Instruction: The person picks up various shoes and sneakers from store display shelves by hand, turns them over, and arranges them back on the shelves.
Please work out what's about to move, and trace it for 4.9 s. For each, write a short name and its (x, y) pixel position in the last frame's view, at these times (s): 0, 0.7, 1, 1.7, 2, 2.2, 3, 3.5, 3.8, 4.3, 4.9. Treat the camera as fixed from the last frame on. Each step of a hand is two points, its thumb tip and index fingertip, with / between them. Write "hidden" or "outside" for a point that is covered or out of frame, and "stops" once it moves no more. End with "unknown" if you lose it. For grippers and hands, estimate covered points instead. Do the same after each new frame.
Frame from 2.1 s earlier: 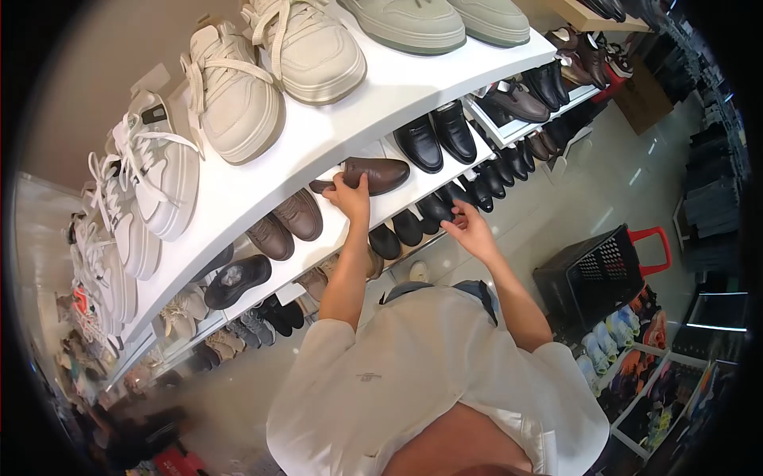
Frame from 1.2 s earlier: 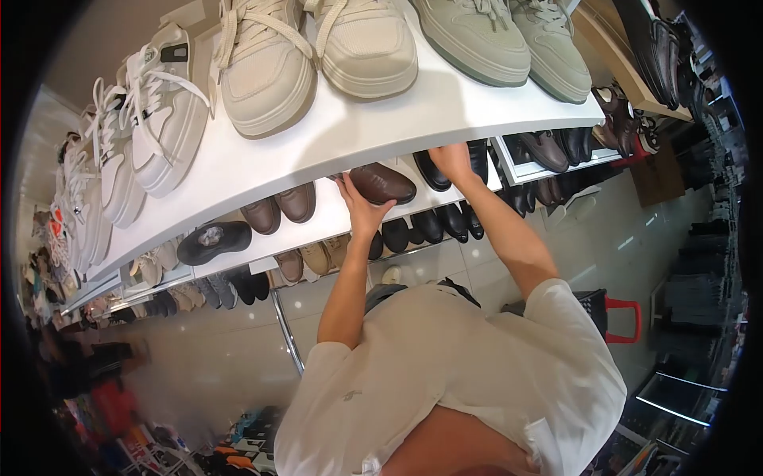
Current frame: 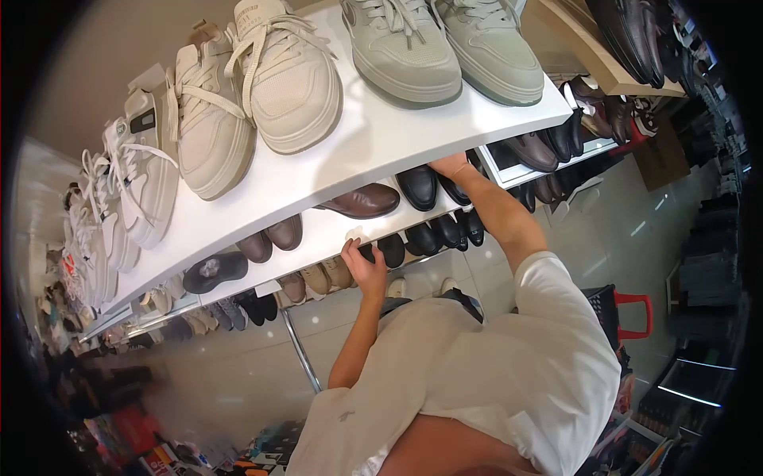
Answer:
black leather loafer: (417, 187) (498, 241) (538, 261) (533, 332) (538, 351) (556, 350) (582, 338) (577, 335) (543, 325) (483, 245) (421, 184)
black leather loafer: (455, 184) (529, 252) (563, 277) (572, 316) (578, 336) (588, 346) (557, 370) (568, 364) (570, 323) (516, 237) (455, 178)
left hand: (374, 248)/(358, 238) (454, 224)/(492, 217) (503, 242)/(536, 239) (500, 344)/(528, 307) (510, 363)/(541, 330) (541, 356)/(558, 338) (582, 351)/(576, 334) (567, 343)/(581, 335) (526, 317)/(551, 312) (450, 256)/(462, 255) (420, 244)/(429, 247)
right hand: (418, 150)/(419, 132) (509, 219)/(522, 219) (541, 248)/(557, 249) (526, 379)/(550, 365) (526, 394)/(548, 382) (541, 392)/(559, 384) (613, 329)/(596, 342) (611, 325)/(598, 334) (568, 325)/(576, 327) (486, 235)/(504, 236) (413, 148)/(413, 130)

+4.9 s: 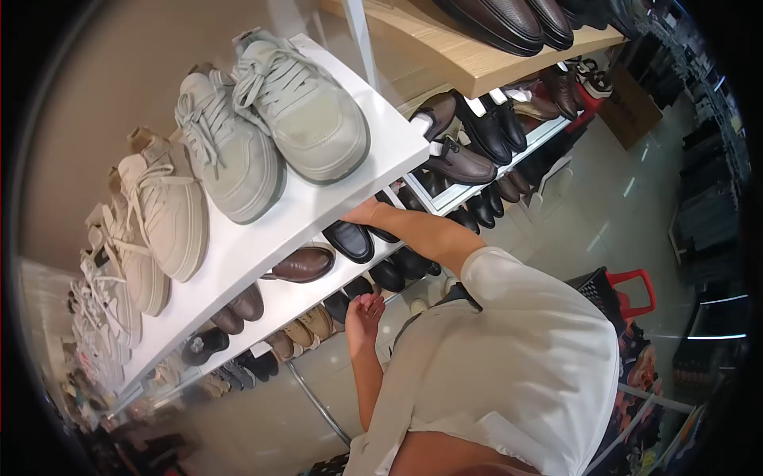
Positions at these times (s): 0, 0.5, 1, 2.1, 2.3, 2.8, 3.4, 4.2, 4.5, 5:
black leather loafer: (349, 239) (352, 234) (351, 222) stops
black leather loafer: (383, 223) (388, 212) (379, 198) stops
brown lace-up leather shoe: (558, 93) (558, 93) (558, 93) (558, 93) (558, 93) (562, 93) (579, 91) (618, 132) (618, 141) (629, 131)
brown lace-up leather shoe: (572, 86) (572, 86) (572, 86) (572, 86) (572, 86) (574, 86) (594, 83) (617, 119) (625, 120) (624, 102)
left hand: (357, 298)/(369, 298) (372, 281)/(382, 282) (451, 246)/(456, 253) (573, 169)/(572, 175) (581, 145)/(576, 137) (574, 93)/(556, 74) (594, 92)/(579, 82) (634, 131)/(616, 119) (636, 134)/(609, 131) (652, 141)/(627, 119)
right hand: (326, 211)/(322, 193) (349, 232)/(348, 213) (504, 236)/(507, 232) (594, 169)/(595, 159) (590, 127)/(590, 113) (573, 86)/(571, 70) (599, 86)/(600, 76) (628, 112)/(614, 108) (637, 118)/(619, 106) (634, 123)/(638, 95)

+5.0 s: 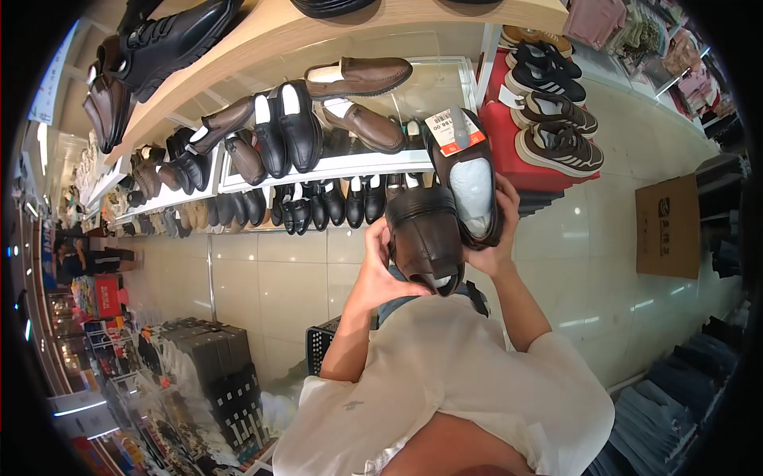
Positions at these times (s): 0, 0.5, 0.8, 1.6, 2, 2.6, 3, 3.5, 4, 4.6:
brown lace-up leather shoe: (424, 240) (422, 236) (388, 247) (375, 242) (370, 252) (358, 256) (291, 270) (206, 299) (191, 306) (154, 265)
brown lace-up leather shoe: (466, 184) (459, 188) (465, 206) (442, 214) (434, 226) (412, 237) (314, 227) (196, 263) (185, 253) (159, 217)
left hand: (431, 295)/(393, 214) (432, 277)/(406, 213) (340, 223)/(391, 209) (365, 282)/(393, 212) (364, 300)/(378, 224) (320, 240)/(363, 216) (246, 274)/(277, 232) (195, 326)/(193, 280) (171, 323)/(172, 291) (151, 268)/(136, 269)
right hand: (449, 236)/(497, 190) (446, 232)/(490, 184) (471, 215)/(484, 184) (445, 272)/(471, 215) (432, 284)/(462, 233) (399, 242)/(421, 198) (302, 252)/(300, 194) (192, 286)/(180, 239) (172, 228)/(170, 256) (161, 230)/(145, 206)

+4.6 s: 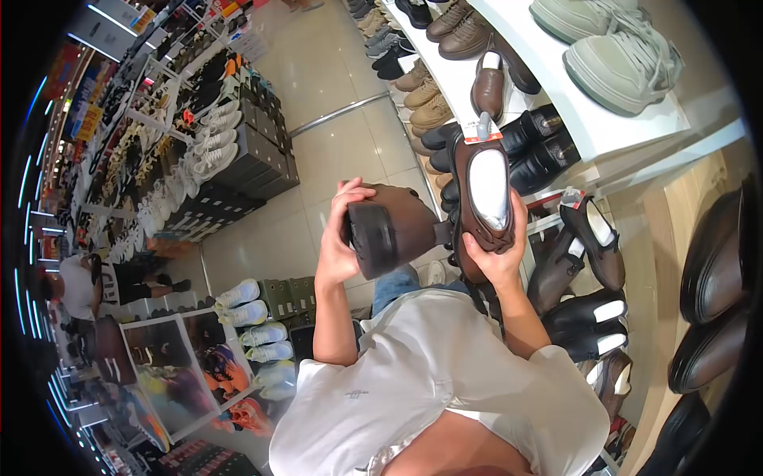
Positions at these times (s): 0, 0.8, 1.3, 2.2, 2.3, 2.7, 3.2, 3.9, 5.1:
brown lace-up leather shoe: (393, 230) (310, 133) (278, 99) (391, 8) (394, 12) (387, 20) (371, 20) (374, 30) (363, 40)
brown lace-up leather shoe: (483, 202) (338, 114) (310, 88) (397, 40) (397, 45) (376, 52) (351, 46) (355, 57) (347, 72)
left hand: (391, 247)/(365, 196) (275, 110)/(301, 100) (260, 78)/(287, 67) (373, 12)/(374, 10) (384, 0)/outside outside outside outside outside
right hand: (467, 235)/(510, 191) (303, 96)/(329, 68) (264, 73)/(266, 55) outside outside outside/(387, 6) outside/(369, 4) (378, 10)/(371, 17) (361, 23)/(356, 31)

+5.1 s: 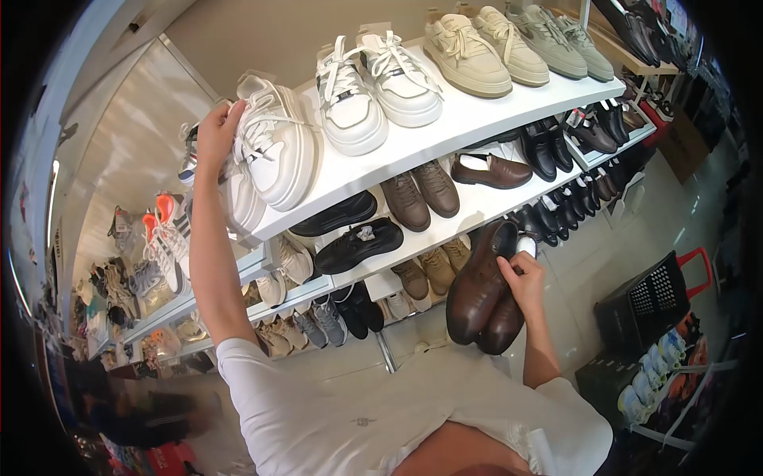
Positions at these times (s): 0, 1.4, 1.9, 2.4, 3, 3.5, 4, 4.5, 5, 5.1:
brown lace-up leather shoe: (480, 281) (246, 173) (241, 158) stops
brown lace-up leather shoe: (509, 303) (315, 138) (278, 154) (293, 147) stops
white sneaker with beige trim: (242, 184) (224, 359) (235, 338) (309, 304) (541, 302) (577, 310) (570, 302) (569, 262) (575, 242) (581, 239)
white sneaker with beige trim: (278, 143) (272, 401) (284, 386) (352, 371) (536, 360) (565, 355) (588, 344) (589, 309) (609, 290) (621, 283)
left hand: (241, 102)/(234, 123) (222, 381)/(217, 395) (234, 362)/(226, 373) (326, 345)/(306, 354) (573, 370)/(562, 362) (597, 340)/(589, 283) (581, 287)/(579, 278) (572, 232)/(581, 234) (577, 213)/(589, 220) (587, 206)/(604, 220)
right hand: (500, 261)/(510, 268) (214, 138)/(238, 124) (215, 175)/(209, 154) (381, 324)/(367, 328) (569, 330)/(553, 317) (612, 336)/(604, 321) (625, 318)/(614, 306) (627, 280)/(614, 272) (648, 260)/(637, 249) (659, 252)/(649, 240)

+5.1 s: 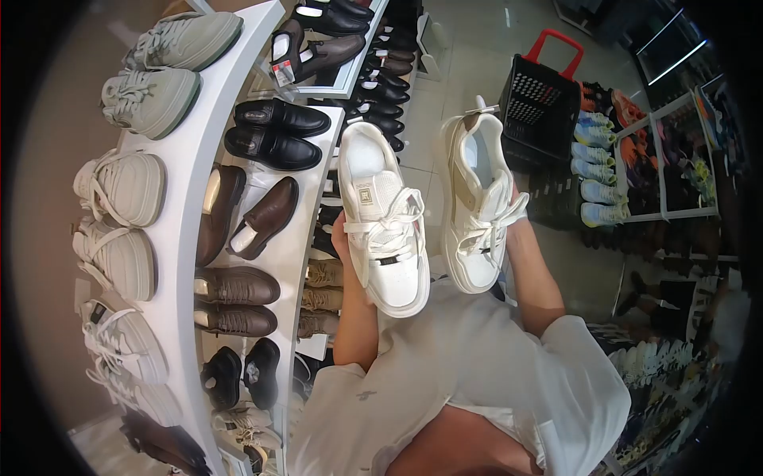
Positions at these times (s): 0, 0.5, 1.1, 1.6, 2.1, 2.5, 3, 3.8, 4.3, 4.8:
white sneaker with beige trim: (385, 220) (429, 155) (449, 111) (413, 53) (389, 39) (405, 23) outside outside outside outside
white sneaker with beige trim: (477, 202) (483, 134) (497, 95) (454, 16) (434, 20) (451, 21) outside outside outside outside
left hand: (346, 215)/(386, 191) (416, 139)/(457, 131) (432, 91)/(465, 85) (387, 58)/(407, 42) (363, 31)/(383, 26) (386, 14)/(406, 12) outside outside outside outside
right hand: (497, 151)/(471, 140) (494, 100)/(474, 90) (508, 74)/(501, 55) (471, 45)/(462, 3) outside/(435, 4) outside/(451, 6) outside outside outside outside

